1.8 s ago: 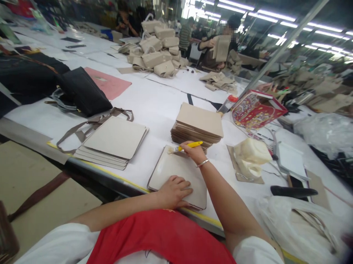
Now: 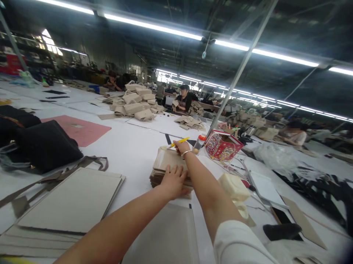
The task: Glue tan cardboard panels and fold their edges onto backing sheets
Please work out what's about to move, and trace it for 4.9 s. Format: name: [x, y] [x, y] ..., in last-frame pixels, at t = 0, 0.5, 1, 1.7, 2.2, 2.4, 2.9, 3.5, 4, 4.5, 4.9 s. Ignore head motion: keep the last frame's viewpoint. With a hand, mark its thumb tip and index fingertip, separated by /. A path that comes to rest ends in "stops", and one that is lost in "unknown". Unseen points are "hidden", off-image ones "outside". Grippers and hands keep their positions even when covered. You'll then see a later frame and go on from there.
yellow-handled glue brush: [177, 143] [208, 152] [230, 210] [215, 194] [244, 238] [213, 227] [216, 259] [209, 249] [206, 248] stops
tan cardboard panel: [170, 159] [170, 159] [178, 163] [175, 163] [172, 161] [159, 185] [163, 230] [163, 233] [162, 232] [165, 231] [166, 232]
left hand: [190, 191]/[188, 171] [190, 191]/[188, 173] [184, 178]/[181, 173] [181, 180]/[181, 181] [167, 185]/[167, 183] [160, 218]/[158, 217] outside [136, 229]/[127, 244] [137, 227]/[128, 240] [140, 230]/[127, 244] [141, 230]/[129, 244]
right hand: [174, 141]/[175, 145] [201, 152]/[202, 153] [224, 208]/[218, 197] [205, 193]/[200, 189] [238, 227]/[232, 219] [204, 221]/[204, 218] [202, 254]/[208, 249] [195, 246]/[201, 243] [192, 245]/[199, 242] [195, 245]/[199, 241] [195, 247]/[198, 242]

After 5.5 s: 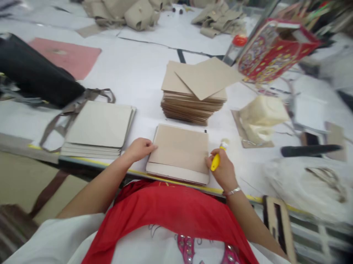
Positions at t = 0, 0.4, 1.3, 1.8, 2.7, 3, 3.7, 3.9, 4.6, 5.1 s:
yellow-handled glue brush: [218, 157] [213, 157] [256, 165] [219, 133] [267, 151] [244, 181] [254, 176] [230, 167] [207, 135] [207, 134]
thin white strip: hidden hidden hidden hidden hidden hidden [217, 165] [197, 159] [177, 132] [177, 132]
left hand: [156, 147]/[148, 153] [153, 147]/[146, 152] [174, 146]/[171, 138] [189, 161]/[189, 147] [188, 160]/[189, 150] [188, 160]/[189, 150] [212, 166]/[207, 162] [193, 159]/[187, 159] [158, 131]/[157, 138] [159, 129]/[156, 135]
right hand: [206, 158]/[209, 154] [203, 158]/[208, 154] [239, 156]/[243, 150] [214, 126]/[211, 130] [256, 145]/[250, 143] [234, 179]/[238, 175] [240, 175]/[243, 170] [215, 170]/[221, 161] [198, 136]/[202, 132] [198, 135]/[202, 130]

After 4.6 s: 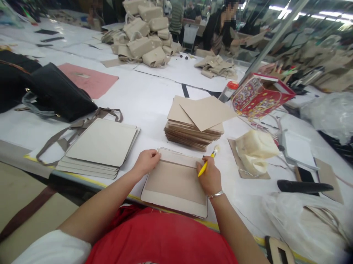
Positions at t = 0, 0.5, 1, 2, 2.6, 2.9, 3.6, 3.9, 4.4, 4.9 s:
yellow-handled glue brush: [207, 164] [208, 163] [205, 163] [227, 193] [245, 209] [282, 217] [301, 176] [283, 173] [304, 171] [340, 166]
tan cardboard panel: [207, 113] [207, 113] [207, 113] [207, 113] [207, 113] [207, 113] [194, 113] stops
pale grey backing sheet: [103, 142] [103, 142] [103, 142] [102, 146] [173, 177] [178, 180] stops
left hand: [161, 155]/[159, 161] [162, 152]/[158, 158] [163, 152]/[158, 158] [103, 173]/[110, 164] [193, 220]/[201, 210] [200, 203]/[206, 190] [176, 116]/[179, 116] [167, 115]/[174, 113] [197, 130]/[198, 120] [197, 128]/[197, 127]
right hand: [199, 164]/[202, 160] [198, 162]/[203, 158] [199, 162]/[201, 158] [213, 189]/[216, 181] [240, 203]/[238, 198] [279, 213]/[272, 199] [295, 168]/[289, 174] [274, 170]/[273, 172] unknown

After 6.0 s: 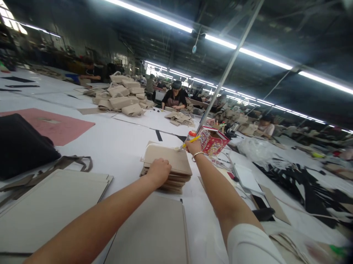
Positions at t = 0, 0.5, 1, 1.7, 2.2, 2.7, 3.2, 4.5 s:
yellow-handled glue brush: [191, 142] [202, 161] [159, 140] [216, 143] [211, 202] [208, 238] [193, 241] [190, 233]
tan cardboard panel: [168, 158] [168, 158] [168, 158] [165, 160] [158, 154] [160, 205] [153, 230] [150, 229]
left hand: [168, 169]/[167, 171] [167, 166]/[167, 169] [171, 174]/[170, 175] [169, 171]/[170, 171] [163, 183]/[158, 178] [129, 224]/[132, 213] [119, 227]/[114, 238] [125, 233]/[115, 247]
right hand: [185, 143]/[186, 145] [196, 160]/[195, 164] [154, 142]/[153, 142] [206, 139]/[203, 135] [204, 196]/[205, 193] [195, 232]/[200, 229] [183, 238]/[187, 236] [183, 231]/[187, 229]

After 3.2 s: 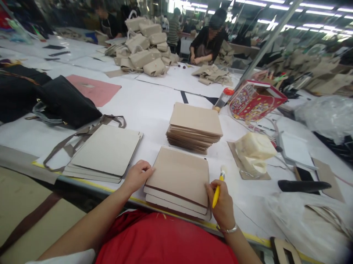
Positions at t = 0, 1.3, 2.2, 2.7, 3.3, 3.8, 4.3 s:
yellow-handled glue brush: [218, 189] [216, 184] stops
left hand: [154, 168]/[150, 174] [158, 172]/[152, 179] [158, 173]/[152, 179] [155, 174]/[151, 178] [156, 174]/[151, 178] [156, 174]/[151, 178] [159, 175]/[152, 178]
right hand: [208, 185]/[212, 185] [209, 181]/[212, 181] stops

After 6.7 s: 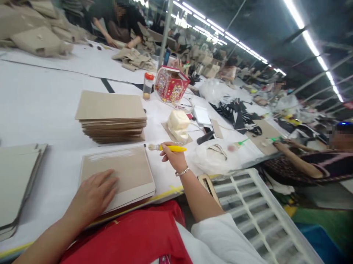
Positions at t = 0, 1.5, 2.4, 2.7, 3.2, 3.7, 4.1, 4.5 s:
yellow-handled glue brush: [168, 148] [189, 164] [157, 147] [144, 148] [144, 144] [143, 144] [160, 143] [157, 152]
thin white strip: hidden [169, 164] [117, 156] [113, 154] [115, 152] [113, 152] [117, 152] [117, 152]
left hand: [119, 187]/[121, 178] [169, 170]/[172, 154] [96, 164]/[96, 172] [91, 157]/[88, 169] [93, 155]/[89, 166] [94, 155]/[89, 166] [82, 157]/[76, 154] [78, 171]/[72, 159]
right hand: [166, 145]/[164, 145] [178, 165]/[181, 159] [147, 148]/[151, 146] [135, 148]/[140, 145] [136, 145]/[139, 142] [137, 146]/[138, 142] [151, 146]/[154, 138] [145, 155]/[149, 147]

